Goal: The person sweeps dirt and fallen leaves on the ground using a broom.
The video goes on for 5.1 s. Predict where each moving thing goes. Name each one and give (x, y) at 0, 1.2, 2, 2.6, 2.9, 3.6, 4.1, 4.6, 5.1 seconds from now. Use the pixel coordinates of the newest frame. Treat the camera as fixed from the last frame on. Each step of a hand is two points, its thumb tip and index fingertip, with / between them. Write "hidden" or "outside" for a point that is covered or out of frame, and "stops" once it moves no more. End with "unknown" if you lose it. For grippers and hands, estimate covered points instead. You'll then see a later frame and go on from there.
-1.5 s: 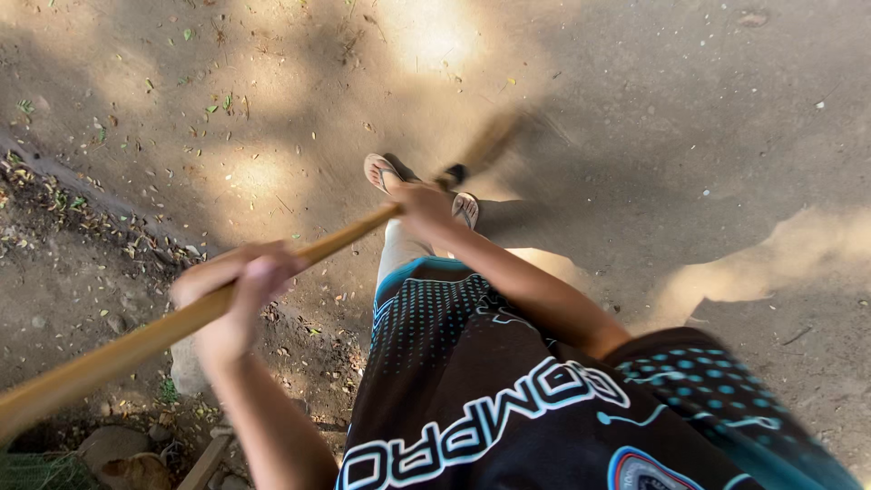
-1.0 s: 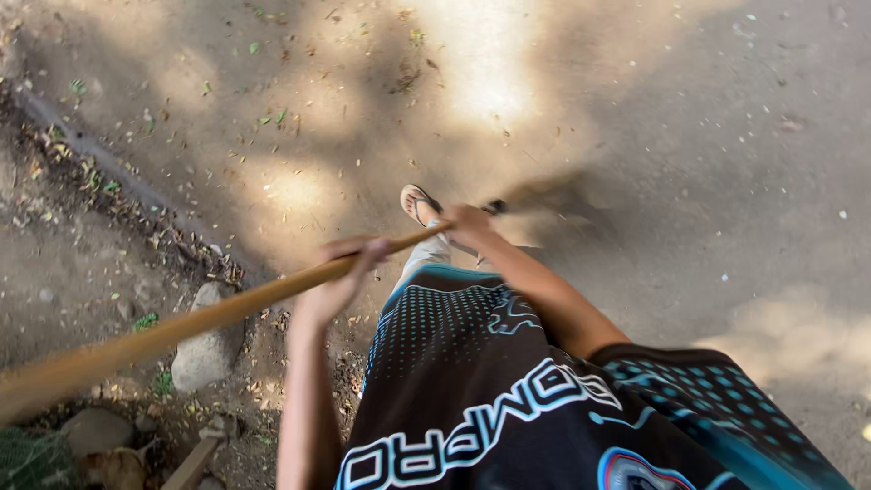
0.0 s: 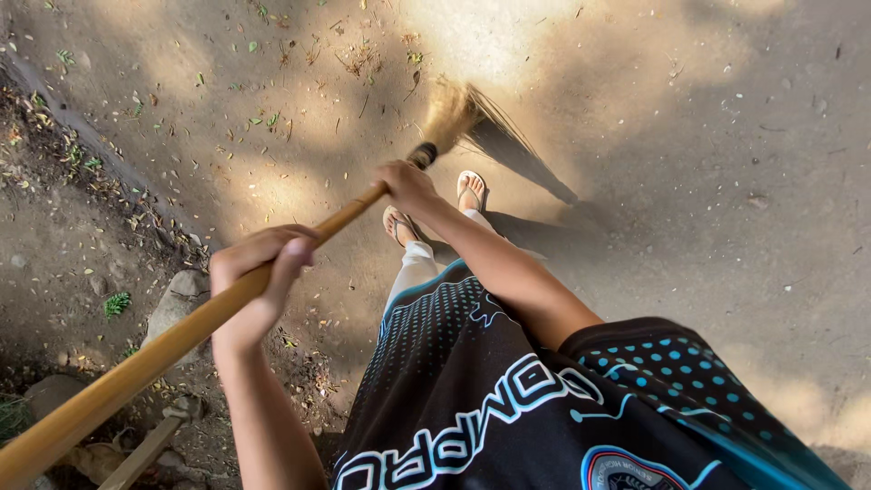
straw broom with long wooden handle: (357, 207) (462, 146) (383, 20) outside outside outside outside outside outside
left hand: (313, 245)/(322, 246) (420, 126)/(428, 144) outside outside outside outside outside outside outside
right hand: (380, 185)/(381, 187) (484, 149)/(492, 155) (436, 55)/(441, 53) (390, 6)/(390, 0) outside outside (582, 4)/(582, 6) outside outside

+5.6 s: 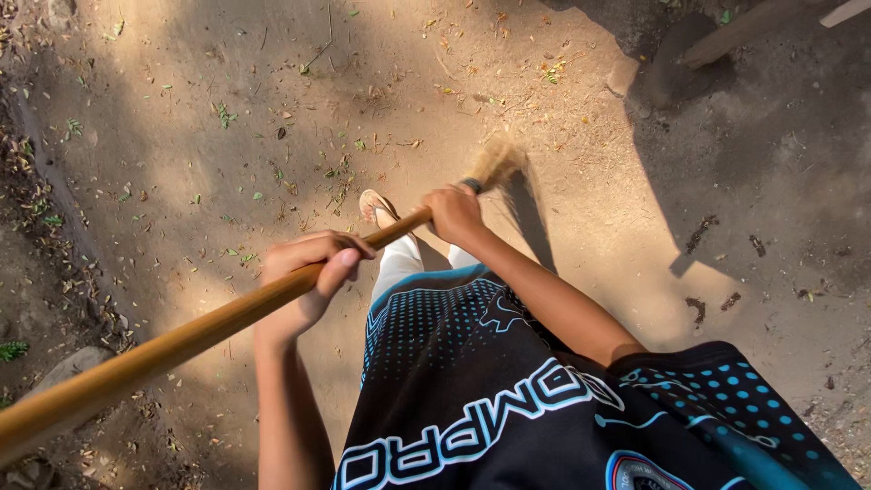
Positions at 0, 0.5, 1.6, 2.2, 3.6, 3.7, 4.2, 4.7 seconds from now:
straw broom with long wooden handle: (400, 227) (389, 181) (344, 167) (322, 106) (426, 123) (367, 118) (396, 310) (458, 308)
left hand: (355, 252)/(349, 274) (338, 187)/(347, 187) (244, 141)/(261, 158) (218, 62)/(235, 93) (378, 70)/(386, 90) (314, 90)/(324, 103) (402, 418)/(433, 417) (479, 397)/(500, 376)
right hand: (430, 219)/(428, 216) (432, 173)/(432, 173) (402, 170)/(409, 174) (370, 121)/(372, 121) (462, 142)/(466, 136) (393, 123)/(402, 120) (391, 261)/(388, 259) (448, 266)/(441, 260)

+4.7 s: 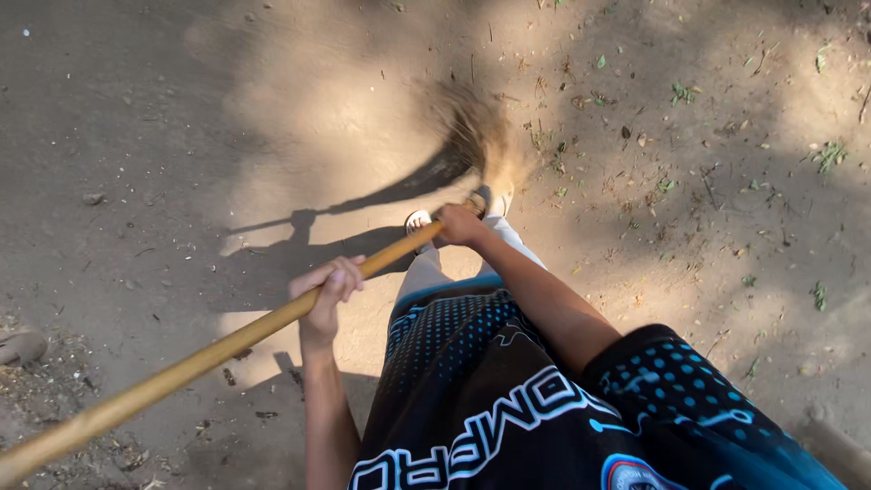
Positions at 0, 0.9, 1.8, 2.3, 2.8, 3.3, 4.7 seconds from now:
straw broom with long wooden handle: (406, 245) (421, 196) (390, 93) outside outside outside outside
left hand: (341, 269)/(347, 296) (385, 207)/(388, 239) (303, 37)/(313, 69) outside outside outside outside
right hand: (431, 232)/(440, 228) (432, 187)/(436, 180) (429, 109)/(437, 110) outside outside outside outside

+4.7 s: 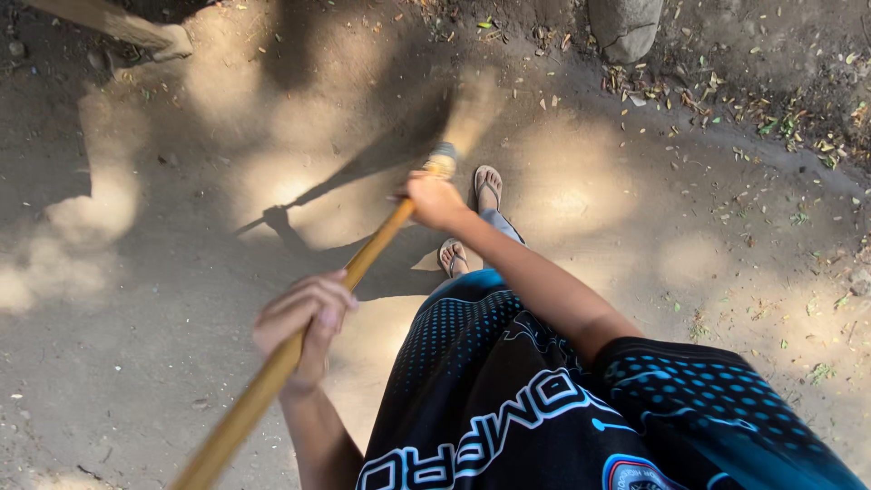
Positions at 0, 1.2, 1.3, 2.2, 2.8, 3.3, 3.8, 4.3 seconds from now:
straw broom with long wooden handle: (384, 235) (438, 123) (444, 114) outside outside (503, 35) (498, 75) (579, 85)
left hand: (331, 306)/(343, 323) (369, 76)/(386, 95) (372, 54)/(385, 75) outside outside outside (472, 2)/(478, 23) outside/(586, 9)
right hand: (406, 205)/(403, 199) (482, 144)/(487, 136) (492, 135)/(499, 132) outside outside/(458, 9) (510, 76)/(516, 76) (507, 111)/(508, 103) (589, 132)/(595, 131)

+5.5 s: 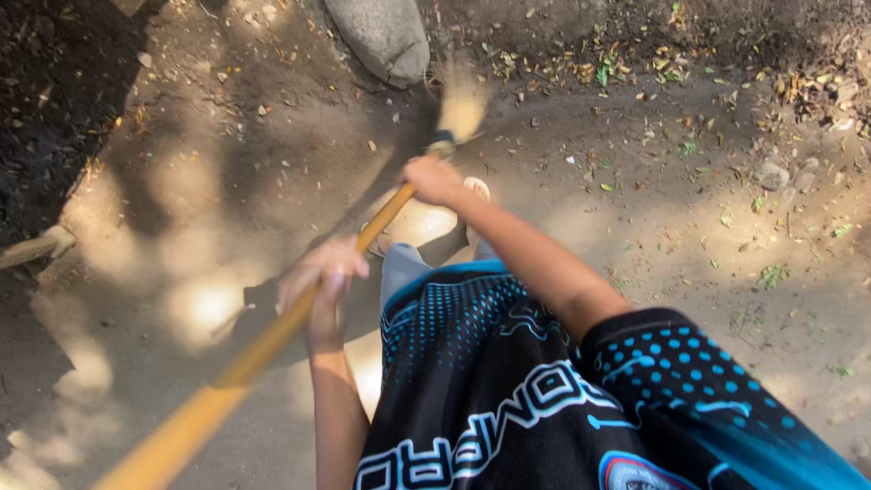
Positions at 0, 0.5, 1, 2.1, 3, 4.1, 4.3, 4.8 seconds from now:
straw broom with long wooden handle: (386, 214) (347, 289) (459, 287) (540, 185) (414, 111) outside outside outside
left hand: (345, 266)/(353, 278) (272, 398)/(288, 411) (402, 333)/(412, 345) (520, 203)/(527, 206) (343, 126)/(359, 160) outside/(190, 4) outside outside
right hand: (411, 187)/(409, 183) (377, 248)/(372, 241) (501, 251)/(502, 245) (551, 187)/(540, 172) (428, 105)/(434, 105) (343, 5)/(364, 10) outside outside

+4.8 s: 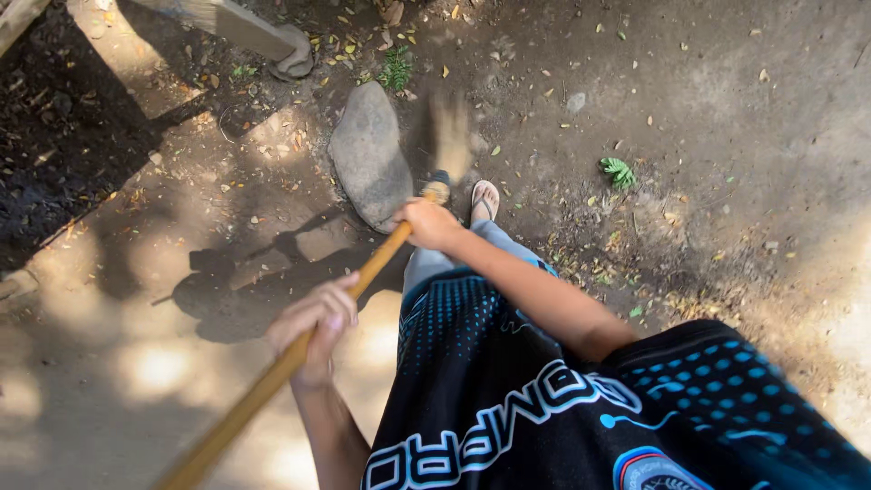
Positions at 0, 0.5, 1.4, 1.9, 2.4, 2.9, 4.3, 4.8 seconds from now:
straw broom with long wooden handle: (385, 252) (424, 212) (219, 132) (234, 133) (238, 79) (215, 46) (375, 158) (391, 206)
left hand: (346, 314)/(339, 332) (347, 221)/(360, 236) (129, 149)/(156, 182) (141, 154)/(175, 181) (142, 73)/(173, 103) outside/(87, 48) (287, 126)/(279, 161) (359, 236)/(358, 264)
right hand: (396, 231)/(395, 228) (463, 202)/(466, 199) (250, 135)/(264, 133) (268, 139)/(273, 136) (263, 75)/(281, 73) (259, 59)/(280, 64) (417, 165)/(411, 161) (400, 196)/(408, 187)

